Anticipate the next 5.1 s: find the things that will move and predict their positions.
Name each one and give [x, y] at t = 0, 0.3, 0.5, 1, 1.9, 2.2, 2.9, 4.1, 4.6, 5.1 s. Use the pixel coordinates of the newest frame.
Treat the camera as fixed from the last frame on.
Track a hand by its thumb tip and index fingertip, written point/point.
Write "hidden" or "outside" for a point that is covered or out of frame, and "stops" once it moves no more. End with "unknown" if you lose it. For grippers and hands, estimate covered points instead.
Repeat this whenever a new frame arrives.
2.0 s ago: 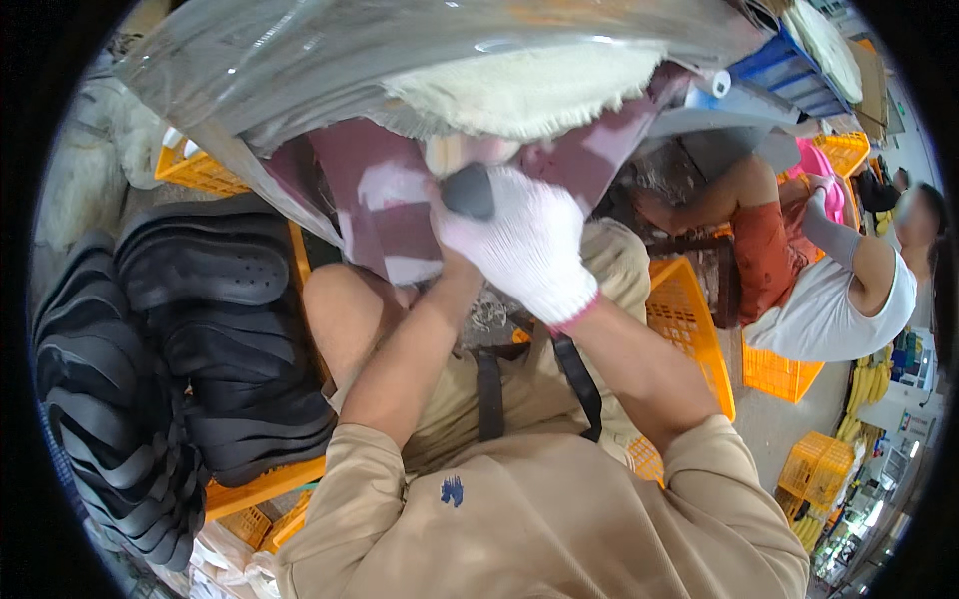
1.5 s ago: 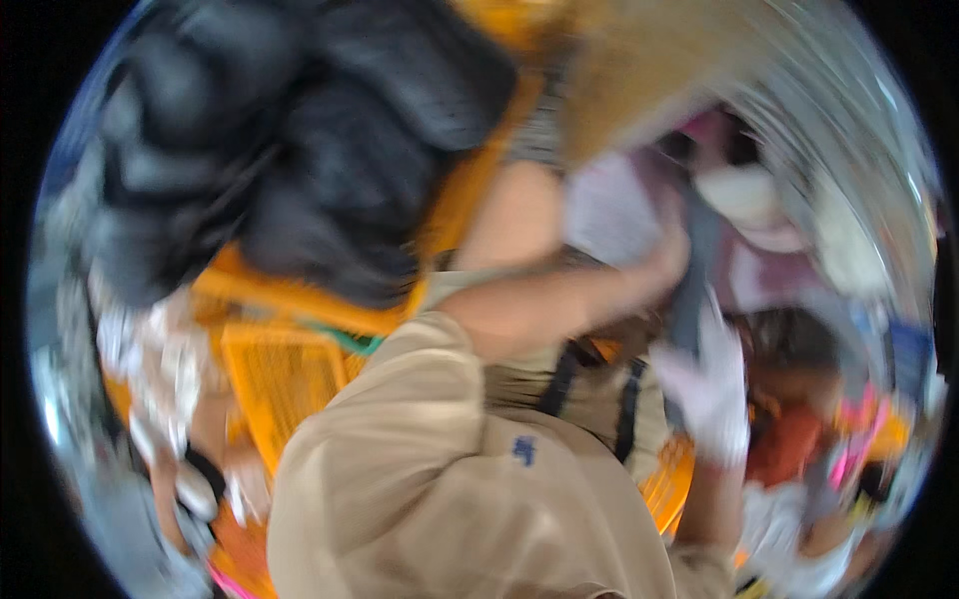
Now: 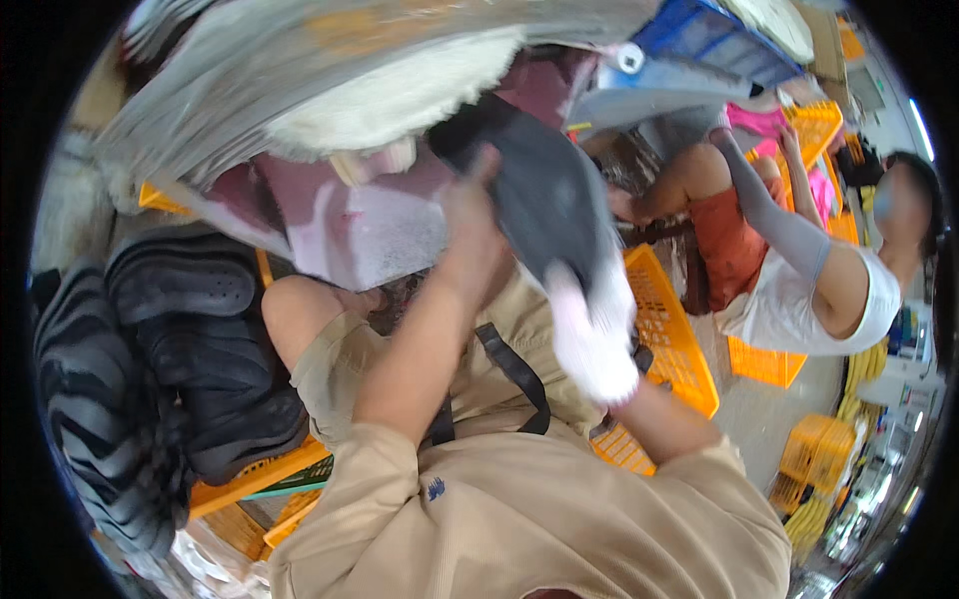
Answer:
dark gray shoe sole: [536, 195] [393, 202] [395, 127] [405, 148] [426, 190] [449, 245] [460, 224] hidden hidden hidden
dark gray shoe sole: [183, 286] [183, 286] [183, 286] [183, 286] [183, 286] [183, 286] [183, 286] [204, 326] [264, 341] [558, 213]
left hand: [482, 153]/[491, 149] [401, 193]/[376, 185] [496, 180]/[483, 166] [463, 173]/[450, 158] [366, 170]/[412, 150] [379, 170]/[441, 175] [379, 167]/[428, 154] [262, 353]/[217, 334] [308, 423]/[283, 369] [513, 170]/[520, 169]
right hand: [553, 268]/[570, 215] [457, 152]/[464, 150] [419, 193]/[451, 146] [437, 125]/[462, 108] [401, 214]/[419, 187] [399, 272]/[402, 206] [397, 209]/[426, 191] [563, 306]/[557, 274] [515, 325]/[504, 280] [593, 284]/[613, 233]

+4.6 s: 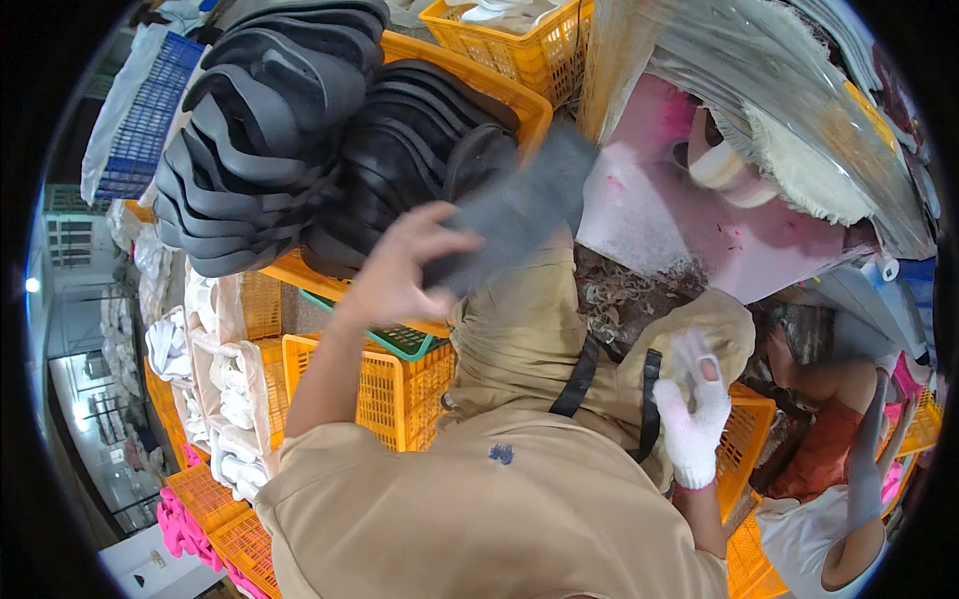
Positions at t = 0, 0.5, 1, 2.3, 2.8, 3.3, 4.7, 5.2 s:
dark gray shoe sole: [509, 213] [776, 335] [719, 253] [704, 241] [696, 254] [701, 202] hidden hidden
dark gray shoe sole: [477, 162] [477, 162] [477, 162] [477, 162] [477, 162] [477, 162] [445, 208] [558, 352]
left hand: [450, 302]/[472, 244] [757, 267]/[757, 269] [700, 253]/[694, 214] [682, 162]/[717, 196] [677, 142]/[719, 179] [668, 172]/[705, 195] [453, 181]/[449, 168] [587, 337]/[578, 304]
right hand: [671, 379]/[692, 340] [750, 400]/[787, 377] [770, 229]/[768, 231] [680, 289]/[696, 257] [673, 233]/[676, 221] [669, 214]/[690, 212] [701, 404]/[732, 379] [635, 358]/[661, 312]

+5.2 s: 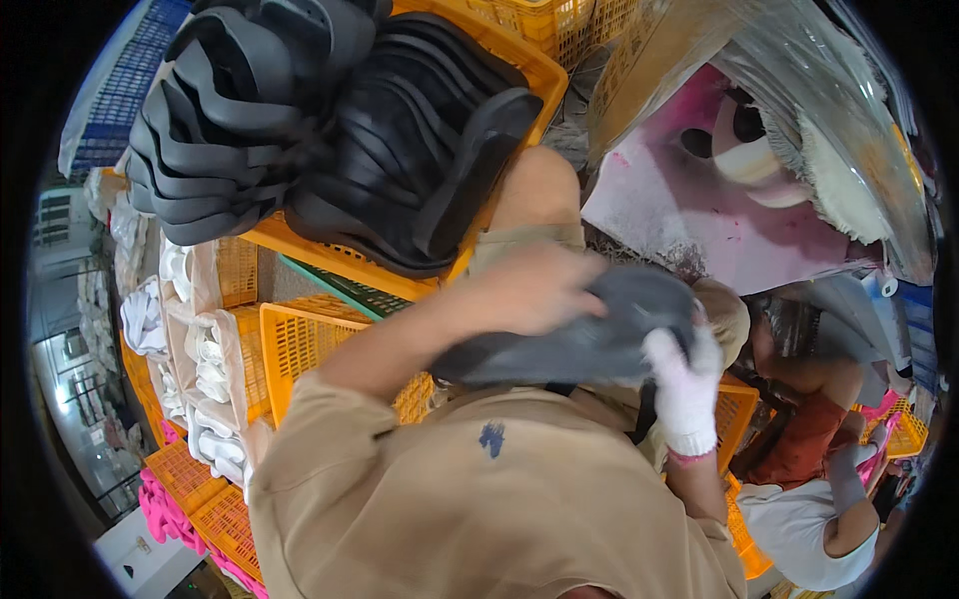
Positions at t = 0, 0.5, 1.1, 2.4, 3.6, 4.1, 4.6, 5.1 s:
dark gray shoe sole: [577, 332] [776, 319] [746, 264] [722, 201] [716, 215] hidden hidden hidden
dark gray shoe sole: [475, 168] [475, 168] [475, 168] [475, 168] [475, 168] [475, 157] [775, 338] [733, 212]
left hand: [602, 317]/[591, 282] [760, 232]/[763, 237] [733, 251]/[726, 237] [692, 153]/[715, 177] [690, 169]/[717, 200] [453, 160]/[438, 143] [718, 259]/[701, 259] [688, 194]/[666, 153]
right hand: [649, 341]/[672, 296] [757, 379]/[786, 362] [770, 250]/[777, 241] [704, 208]/[717, 204] [689, 251]/[702, 227] [681, 456]/[692, 445] [758, 400]/[773, 393] [778, 225]/[764, 225]

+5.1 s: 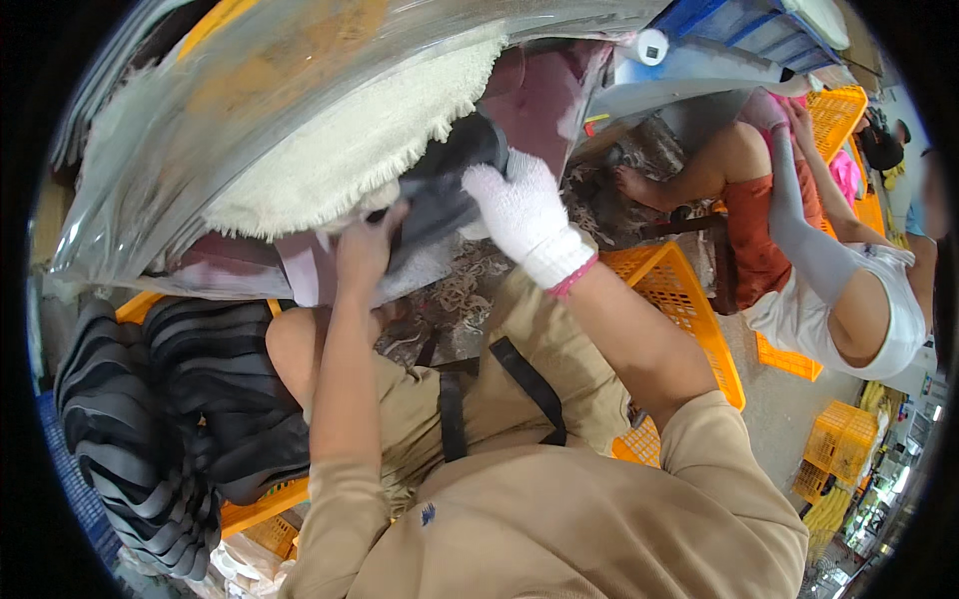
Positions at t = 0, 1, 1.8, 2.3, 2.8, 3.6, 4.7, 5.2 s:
dark gray shoe sole: [442, 187] [500, 191] [424, 296] [405, 230] [642, 265] hidden hidden hidden
dark gray shoe sole: hidden hidden hidden hidden hidden [529, 308] [481, 132] [504, 184]
left hand: [410, 207]/[371, 192] [470, 145]/[466, 148] [367, 174]/[433, 169] [365, 180]/[417, 160] [273, 333]/[240, 338] [468, 380]/[455, 312] [449, 112]/[468, 116] [480, 148]/[483, 163]
right hand: [472, 159]/[471, 166] [527, 284]/[500, 225] [376, 321]/[398, 229] [394, 276]/[421, 226] [658, 343]/[667, 303] [622, 273]/[612, 251] [508, 176]/[546, 123] [515, 285]/[517, 207]

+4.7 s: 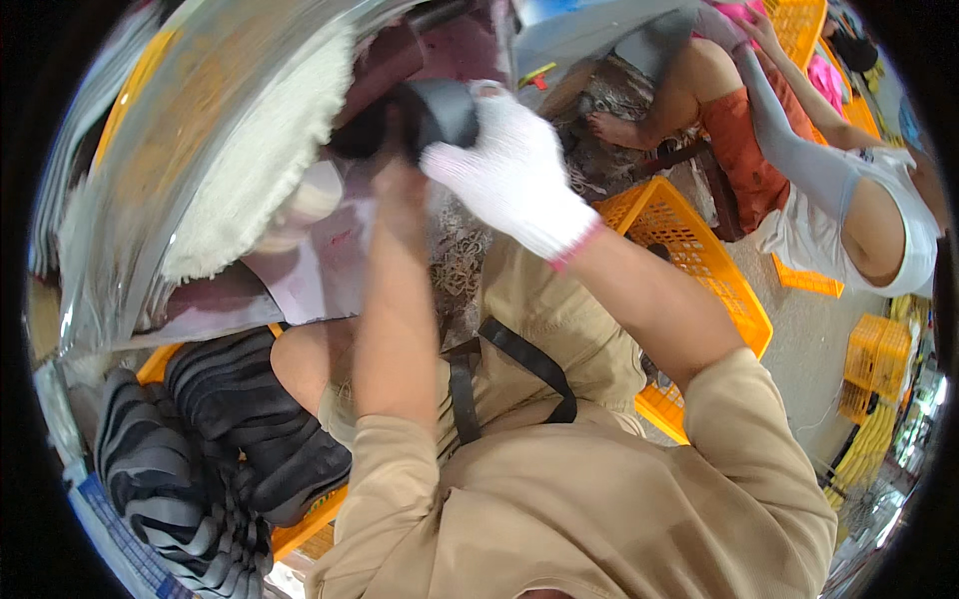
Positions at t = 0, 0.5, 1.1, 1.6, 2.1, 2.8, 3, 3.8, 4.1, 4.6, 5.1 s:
dark gray shoe sole: [420, 120] [464, 162] [371, 210] [416, 267] [404, 235] [674, 296] hidden hidden hidden hidden hidden
dark gray shoe sole: hidden hidden hidden hidden hidden [249, 397] [301, 387] [454, 166] [386, 195] [409, 129] [463, 170]
left hand: [390, 109]/[413, 106] [430, 134]/[440, 147] [330, 197]/[364, 152] [353, 203]/[394, 179] [349, 200]/[392, 176] [277, 368]/[258, 404] [350, 400]/[310, 378] [396, 136]/[417, 124] [365, 236]/[332, 217] [379, 100]/[390, 96] [424, 145]/[427, 152]
right hand: [441, 157]/[471, 93] [475, 261]/[456, 184] [344, 240]/[366, 214] [390, 338]/[393, 285] [356, 287]/[367, 241] [672, 317]/[676, 286] [614, 285]/[606, 247] [509, 254]/[509, 191] [417, 127]/[421, 117] [434, 149]/[460, 108] [496, 246]/[452, 196]

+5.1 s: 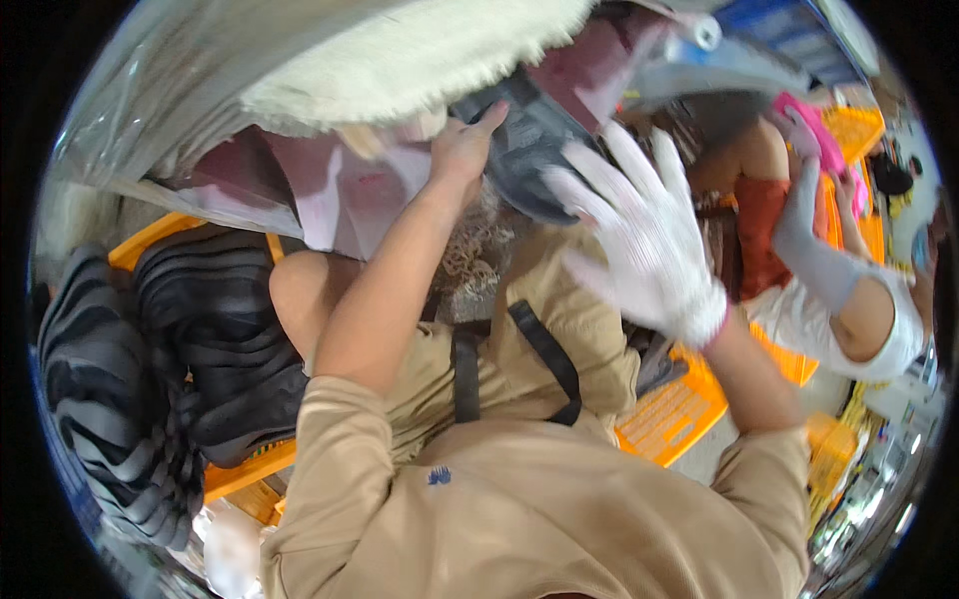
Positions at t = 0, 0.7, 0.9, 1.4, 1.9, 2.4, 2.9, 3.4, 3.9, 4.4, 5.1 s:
dark gray shoe sole: [532, 150] [484, 257] [463, 214] [418, 155] [504, 221] hidden hidden hidden hidden hidden hidden
dark gray shoe sole: hidden hidden hidden hidden hidden hidden [206, 324] [276, 320] [302, 342] [401, 400] [580, 166]
dark gray shoe sole: hidden hidden hidden hidden hidden hidden hidden hidden [288, 420] [243, 365] [263, 345]
left hand: [508, 111]/[501, 120] [391, 120]/[466, 121] [360, 107]/[445, 96] [374, 150]/[448, 149] [412, 156]/[460, 171] [273, 275]/[218, 281] [264, 331]/[217, 337] [280, 357]/[258, 336] [282, 385]/[293, 348] [263, 362]/[257, 343] [516, 106]/[538, 107]
right hand: [573, 227]/[555, 165] [436, 289]/[451, 219] [386, 188]/[401, 195] [396, 208]/[432, 179] [550, 313]/[545, 275] [639, 297]/[644, 270] [555, 300]/[553, 274] [500, 333]/[492, 313] [431, 361]/[418, 324] [468, 383]/[451, 280] [617, 240]/[648, 173]

